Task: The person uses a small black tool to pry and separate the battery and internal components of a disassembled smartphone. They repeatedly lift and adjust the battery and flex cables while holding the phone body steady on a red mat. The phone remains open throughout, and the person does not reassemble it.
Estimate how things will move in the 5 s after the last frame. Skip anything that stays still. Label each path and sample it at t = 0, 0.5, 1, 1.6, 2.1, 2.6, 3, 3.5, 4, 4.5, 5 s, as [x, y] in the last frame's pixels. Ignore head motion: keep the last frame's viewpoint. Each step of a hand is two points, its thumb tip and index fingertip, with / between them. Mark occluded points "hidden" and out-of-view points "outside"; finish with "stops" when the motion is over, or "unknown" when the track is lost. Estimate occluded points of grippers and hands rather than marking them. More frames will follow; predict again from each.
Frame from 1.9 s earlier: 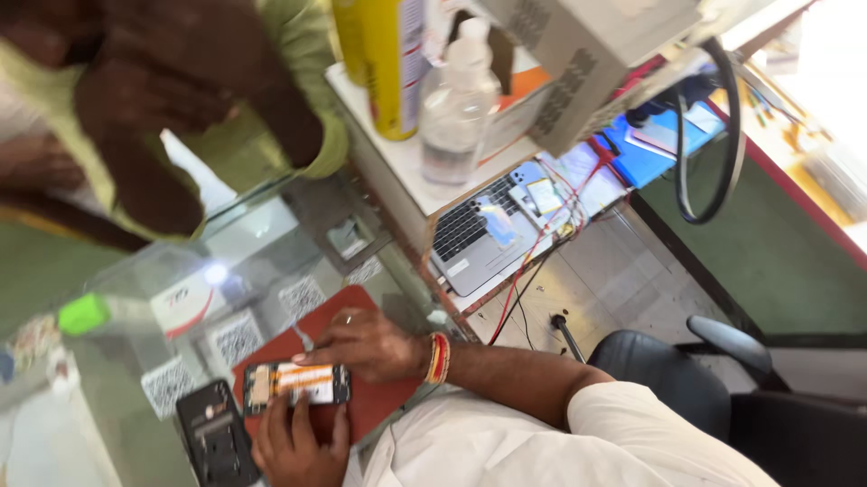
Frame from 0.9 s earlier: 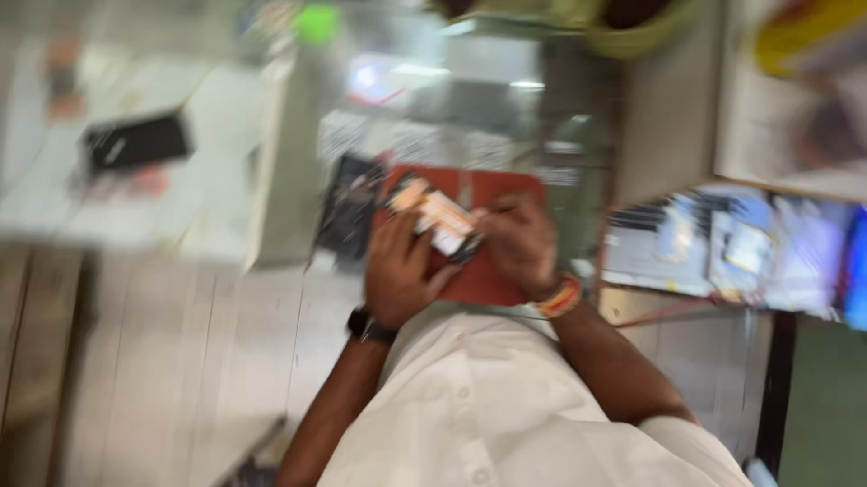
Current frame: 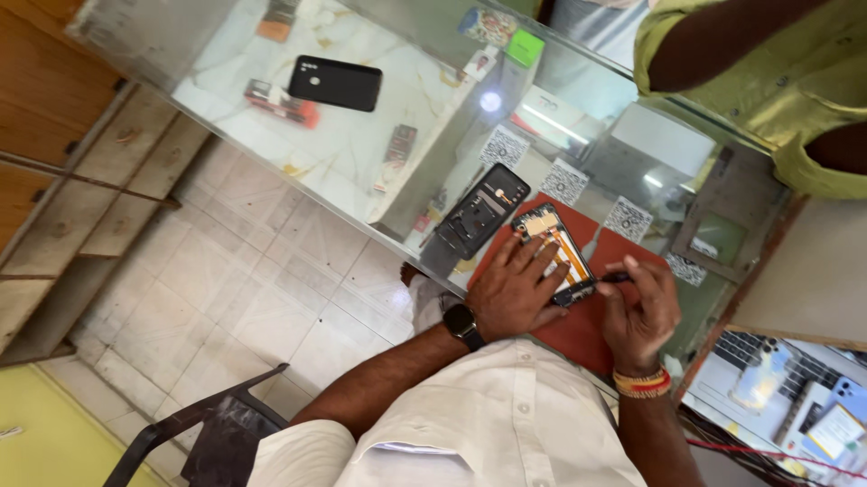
small black screwdriver: [614, 277] [602, 283] [597, 284] [604, 286] [592, 282] [589, 279] [592, 278] [599, 274] stops
left hand: [566, 314]/[564, 261] [555, 318]/[548, 264] [548, 320]/[542, 269] [550, 326]/[544, 281] [547, 317]/[547, 273] [547, 314]/[548, 272] stops
right hand: [605, 276]/[629, 258] [606, 283]/[612, 263] [590, 286]/[605, 261] [607, 288]/[618, 263] [601, 277]/[605, 256] [591, 281]/[603, 254] [590, 275]/[598, 254] [591, 278]/[606, 255] [599, 279]/[613, 253] stops

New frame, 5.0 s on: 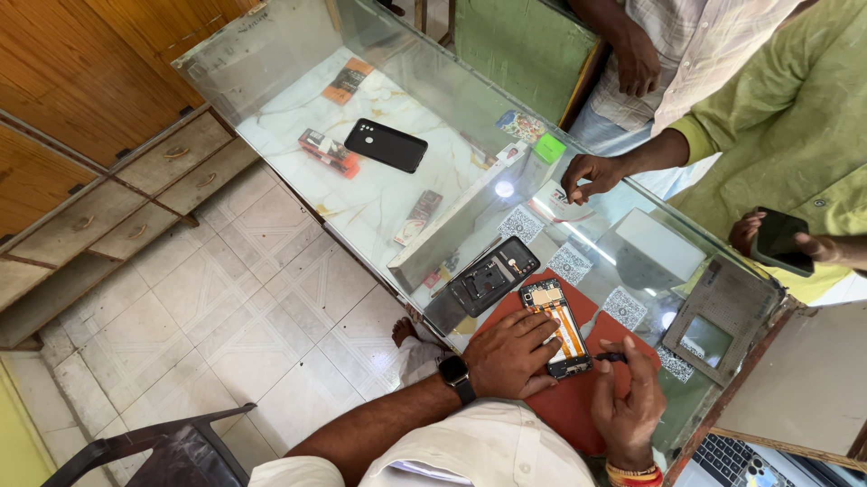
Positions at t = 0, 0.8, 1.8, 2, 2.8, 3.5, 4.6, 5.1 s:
small black screwdriver: [610, 356] [603, 362] [608, 366] [606, 368] [619, 374] [595, 374] [607, 376] [594, 372]
right hand: [602, 360]/[625, 338] [610, 364]/[614, 344] [603, 369]/[621, 349] [596, 374]/[623, 352] [610, 377]/[647, 358] [590, 375]/[612, 361] [596, 374]/[621, 360] [587, 370]/[605, 357]

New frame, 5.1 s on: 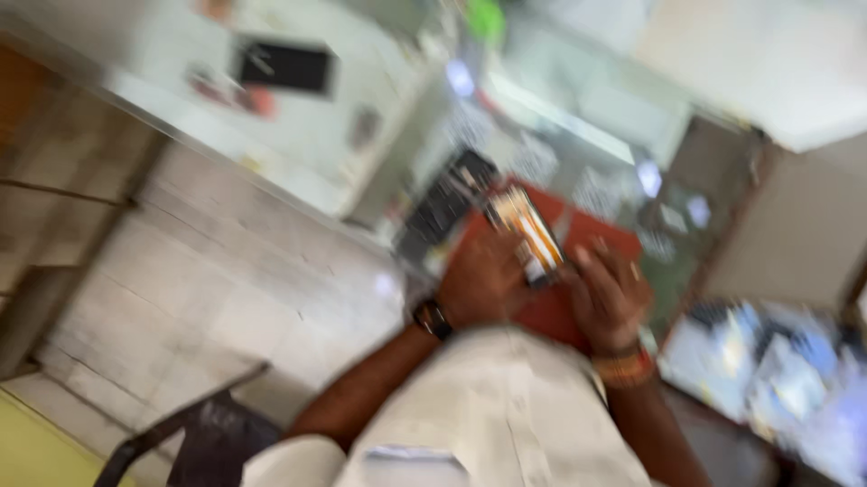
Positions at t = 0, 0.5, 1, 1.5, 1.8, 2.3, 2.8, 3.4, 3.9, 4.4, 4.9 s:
small black screwdriver: [572, 266] [562, 258] [563, 255] [562, 249] [571, 250] [575, 247] [568, 249] [573, 247] [571, 252] [574, 251] [564, 252]
left hand: [535, 294]/[534, 257] [531, 292]/[533, 250] [529, 304]/[531, 272] [527, 300]/[528, 269] [528, 299]/[532, 269] [529, 297]/[531, 267] [530, 295]/[532, 267] [530, 294]/[533, 266] [531, 294]/[532, 268] [532, 292]/[539, 239] [532, 294]/[536, 243]
right hand: [565, 265]/[582, 249] [570, 252]/[574, 235] [575, 253]/[569, 232] [568, 253]/[573, 225] [571, 254]/[581, 227] [570, 253]/[586, 222] [572, 251]/[584, 222] [575, 254]/[586, 228] [565, 257]/[584, 229] [572, 255]/[587, 226] [565, 256]/[574, 233]

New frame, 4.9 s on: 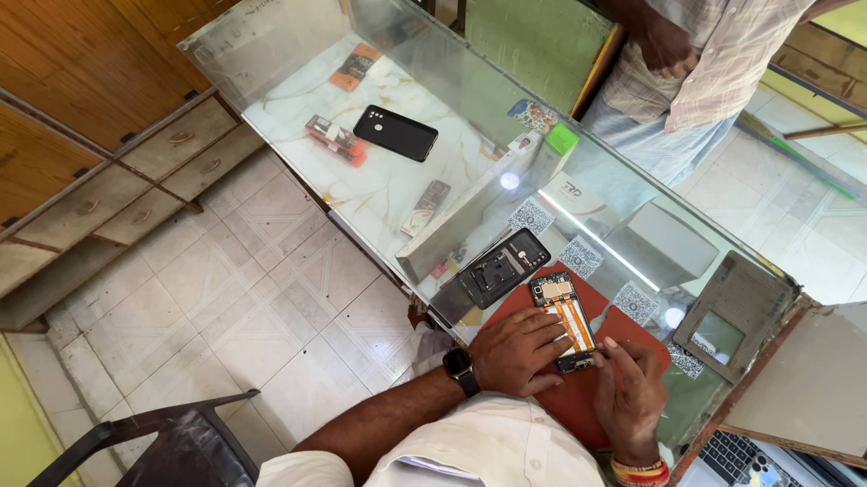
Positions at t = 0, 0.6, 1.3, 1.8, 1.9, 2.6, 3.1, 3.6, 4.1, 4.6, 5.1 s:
small black screwdriver: [600, 350] [603, 352] [613, 359] [624, 368] [616, 366] [634, 386] [616, 380] [598, 368] [581, 357] [587, 356] [593, 354]
left hand: [559, 385]/[574, 337] [556, 383]/[577, 332] [554, 387]/[570, 343] [556, 377]/[560, 354] [555, 377]/[559, 354] [552, 371]/[553, 362] [552, 377]/[554, 367] [547, 380]/[550, 374] [550, 364]/[549, 356] [550, 364]/[549, 355] [554, 339]/[554, 336]
right hand: [599, 356]/[614, 334] [597, 356]/[620, 335] [613, 364]/[636, 341] [614, 372]/[660, 354] [602, 372]/[647, 351] [617, 385]/[671, 374] [600, 379]/[644, 362] [567, 390]/[596, 375] [580, 365]/[591, 341] [588, 352]/[590, 332] [582, 355]/[600, 337]

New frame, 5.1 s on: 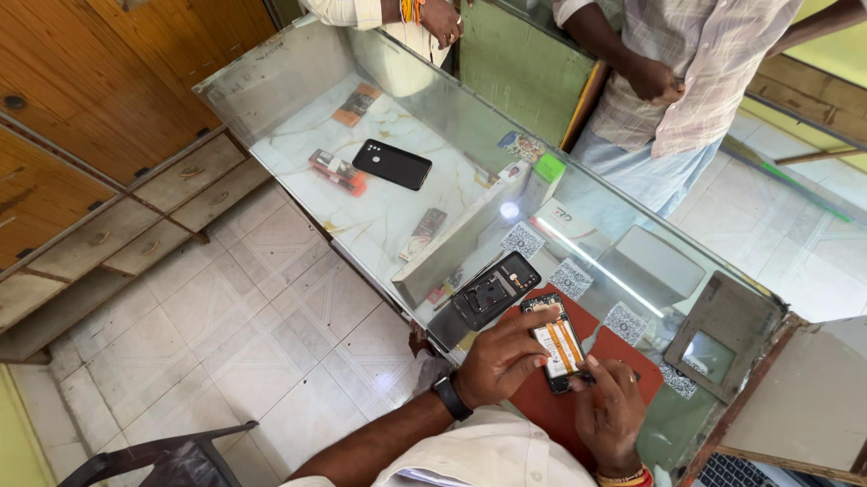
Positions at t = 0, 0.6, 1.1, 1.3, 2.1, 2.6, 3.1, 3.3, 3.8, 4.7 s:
small black screwdriver: [585, 376] hidden hidden hidden [584, 374] [584, 384] [629, 391] [636, 388] [647, 393] [608, 413]
left hand: [545, 361]/[545, 358] [521, 384]/[527, 390] [530, 334]/[540, 350] [537, 341]/[543, 351] [552, 380]/[555, 373] [552, 381]/[553, 374] [557, 377]/[562, 386] [564, 381]/[571, 397] [554, 375]/[554, 383] [549, 415]/[573, 370]
right hand: [575, 377]/[591, 358] [579, 382]/[587, 362] [575, 377]/[585, 361] [574, 378]/[586, 363] [586, 383]/[599, 359] [584, 386]/[597, 365] [620, 395]/[674, 379] [621, 395]/[679, 377] [635, 397]/[692, 391] [594, 414]/[635, 396]

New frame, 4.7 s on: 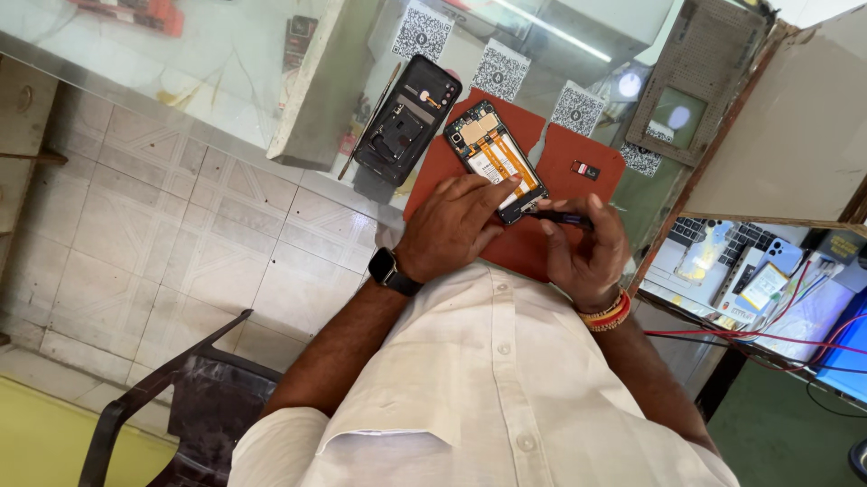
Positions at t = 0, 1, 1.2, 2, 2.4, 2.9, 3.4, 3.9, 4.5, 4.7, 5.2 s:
small black screwdriver: [562, 218] [521, 219] hidden hidden hidden hidden hidden hidden [547, 205] [561, 202] [535, 209]
left hand: [500, 233]/[517, 179] [500, 224]/[516, 180] [500, 212]/[514, 167] [500, 203]/[508, 157] [499, 206]/[508, 156] [499, 206]/[509, 156] [502, 203]/[511, 155] [497, 216]/[509, 162] [504, 222]/[508, 195] [500, 215]/[503, 204] [387, 153]/[396, 132]
right hand: [548, 219]/[591, 192] [507, 234]/[534, 209] [508, 219]/[512, 210] [516, 209]/[493, 196] [505, 218]/[498, 196] [513, 207]/[499, 194] [502, 213]/[496, 194] [507, 229]/[524, 203] [547, 212]/[579, 181] [557, 208]/[599, 179] [498, 216]/[538, 158]

